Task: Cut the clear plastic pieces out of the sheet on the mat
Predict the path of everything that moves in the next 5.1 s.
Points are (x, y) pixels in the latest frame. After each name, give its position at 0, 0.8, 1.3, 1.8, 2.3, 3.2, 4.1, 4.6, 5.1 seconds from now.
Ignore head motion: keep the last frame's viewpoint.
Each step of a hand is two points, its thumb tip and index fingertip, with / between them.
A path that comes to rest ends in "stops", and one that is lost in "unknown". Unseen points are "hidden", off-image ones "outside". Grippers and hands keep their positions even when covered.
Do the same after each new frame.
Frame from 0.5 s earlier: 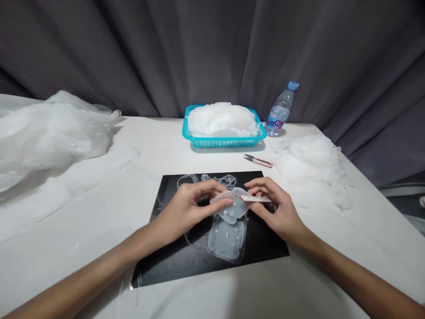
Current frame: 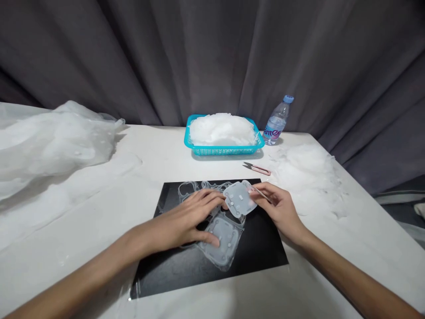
cut-out clear plastic piece: (240, 198) (242, 167) hidden hidden hidden hidden hidden hidden hidden
slim silver craft knife: (263, 195) (257, 160) (250, 118) (262, 160) (244, 229) (244, 231) (249, 232) (251, 228) (249, 233)
clear molded plastic sheet: (220, 241) (201, 207) (209, 212) stops
left hand: (221, 245)/(229, 209) (200, 236)/(213, 224) (193, 253)/(211, 229) (195, 258)/(208, 236) (195, 255)/(212, 234) (194, 254)/(213, 237) (194, 249)/(214, 233) (192, 251)/(216, 233) (194, 255)/(213, 237)
right hand: (250, 195)/(250, 193) (251, 162)/(253, 169) (246, 118)/(251, 123) (246, 151)/(235, 162) (218, 239)/(212, 238) (218, 236)/(213, 236) (219, 231)/(218, 236) (223, 233)/(220, 234) (221, 235)/(217, 236)

